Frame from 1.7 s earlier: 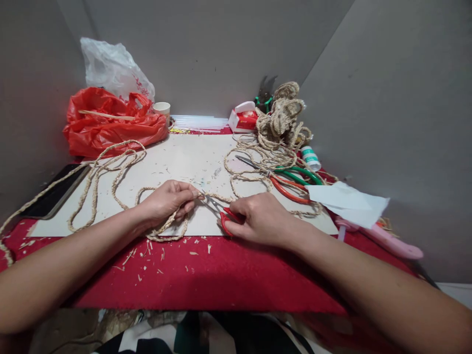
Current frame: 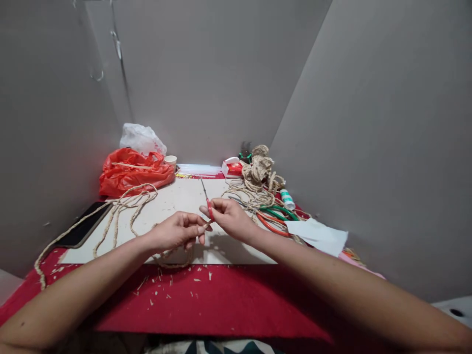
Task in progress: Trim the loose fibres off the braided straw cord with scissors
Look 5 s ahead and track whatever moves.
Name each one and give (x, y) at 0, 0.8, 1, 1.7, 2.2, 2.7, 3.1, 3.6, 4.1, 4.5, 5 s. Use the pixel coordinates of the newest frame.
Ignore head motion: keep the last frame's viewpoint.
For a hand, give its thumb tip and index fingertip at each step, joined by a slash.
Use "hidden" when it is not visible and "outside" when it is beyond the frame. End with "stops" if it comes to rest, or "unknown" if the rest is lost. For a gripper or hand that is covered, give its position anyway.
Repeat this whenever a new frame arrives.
small red-handled scissors: (209, 204) (214, 175) (214, 169) (222, 176) (223, 182) (219, 195) (228, 196) (222, 194) (226, 194) (226, 181) (233, 121)
braided straw cord: (207, 225) (199, 209) (204, 211) (192, 214) (205, 231) (192, 228) (200, 239) (190, 227) (216, 221) (201, 213) (179, 168)
left hand: (210, 229)/(207, 235) (196, 213)/(191, 227) (202, 220)/(196, 238) (183, 211)/(178, 227) (202, 248)/(191, 255) (181, 236)/(173, 247) (183, 255)/(177, 265) (179, 234)/(183, 220) (219, 229)/(209, 232) (193, 222)/(187, 224) (145, 183)/(142, 183)
right hand: (198, 210)/(213, 221) (210, 186)/(222, 196) (211, 178)/(222, 189) (216, 187)/(226, 198) (219, 190)/(228, 200) (217, 204)/(221, 210) (221, 205)/(230, 214) (215, 198)/(228, 212) (217, 197)/(225, 210) (219, 184)/(230, 195) (222, 128)/(234, 142)

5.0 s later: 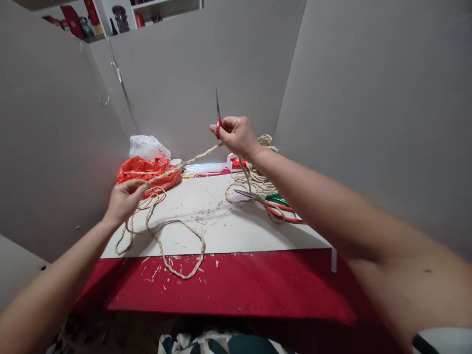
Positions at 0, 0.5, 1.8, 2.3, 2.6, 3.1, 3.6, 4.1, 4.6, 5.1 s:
small red-handled scissors: (219, 119) (230, 113) (211, 227) (212, 228) (213, 227) (217, 225) (218, 229) (216, 234) stops
braided straw cord: (177, 168) (187, 146) (204, 209) (203, 209) (202, 209) (198, 207) stops
right hand: (210, 127)/(223, 137) (226, 118)/(235, 123) (210, 227)/(217, 247) (211, 228)/(220, 247) (212, 227)/(225, 246) (215, 227)/(227, 248) (211, 238)/(232, 243) (209, 245)/(231, 248) stops

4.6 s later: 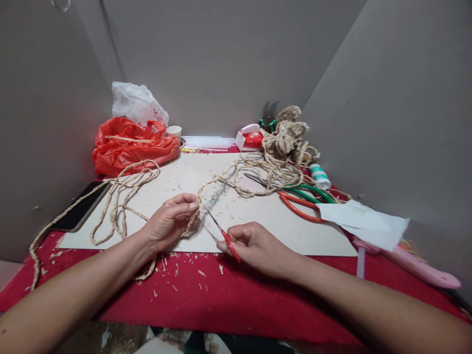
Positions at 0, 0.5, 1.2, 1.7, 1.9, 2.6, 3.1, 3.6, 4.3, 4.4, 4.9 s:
left hand: (200, 208)/(197, 204) (201, 209)/(196, 205) (203, 210)/(198, 206) (204, 212)/(199, 207) (204, 213)/(199, 207) (204, 211)/(197, 207) (205, 214)/(198, 209) (206, 216)/(199, 210) (205, 216)/(199, 209) (205, 215)/(199, 210) (203, 212)/(197, 207)

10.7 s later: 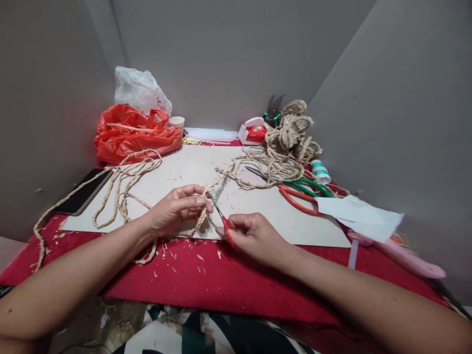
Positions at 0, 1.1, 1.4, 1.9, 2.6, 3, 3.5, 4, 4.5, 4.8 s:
small red-handled scissors: (224, 220) (232, 212) (228, 221) (225, 224) (223, 224) (222, 224) (225, 226) (224, 222) stops
left hand: (207, 203)/(207, 197) (207, 203)/(207, 196) (202, 196)/(211, 190) (203, 198)/(210, 187) (205, 202)/(203, 192) (204, 203)/(203, 191) (205, 203)/(201, 193) (207, 204)/(201, 199) stops
right hand: (220, 234)/(239, 243) (234, 218)/(247, 241) (227, 232)/(247, 243) (214, 237)/(241, 244) (212, 234)/(240, 243) (218, 236)/(238, 246) (221, 238)/(238, 246) (226, 232)/(241, 243) (228, 233)/(242, 242) (228, 229)/(241, 237)

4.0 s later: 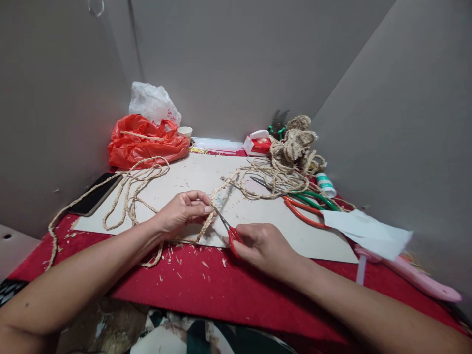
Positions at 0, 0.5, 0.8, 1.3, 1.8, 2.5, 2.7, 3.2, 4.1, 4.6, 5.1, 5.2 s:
small red-handled scissors: (230, 230) (230, 230) (231, 227) (230, 227) (230, 228) (232, 230) (232, 228) (246, 204) (252, 198) (253, 205) (247, 203) (252, 202)
braided straw cord: (213, 203) (214, 202) (213, 202) (211, 202) (216, 207) (216, 208) (216, 206) (217, 208) (229, 225) (230, 229) (225, 226) (227, 223)
left hand: (215, 210)/(209, 206) (214, 211)/(208, 206) (215, 211)/(209, 207) (213, 209)/(207, 204) (214, 214)/(210, 210) (215, 216)/(211, 213) (214, 215)/(209, 212) (216, 219)/(214, 210) (226, 234)/(227, 231) (232, 237)/(220, 243) (227, 236)/(219, 229) (234, 232)/(223, 229)
right hand: (231, 240)/(247, 252) (233, 240)/(247, 250) (234, 237)/(246, 245) (232, 238)/(246, 248) (238, 236)/(248, 242) (239, 239)/(254, 247) (238, 235)/(253, 247) (238, 214)/(242, 230) (245, 205)/(237, 214) (241, 213)/(234, 220) (234, 215)/(229, 220) (236, 214)/(231, 220)

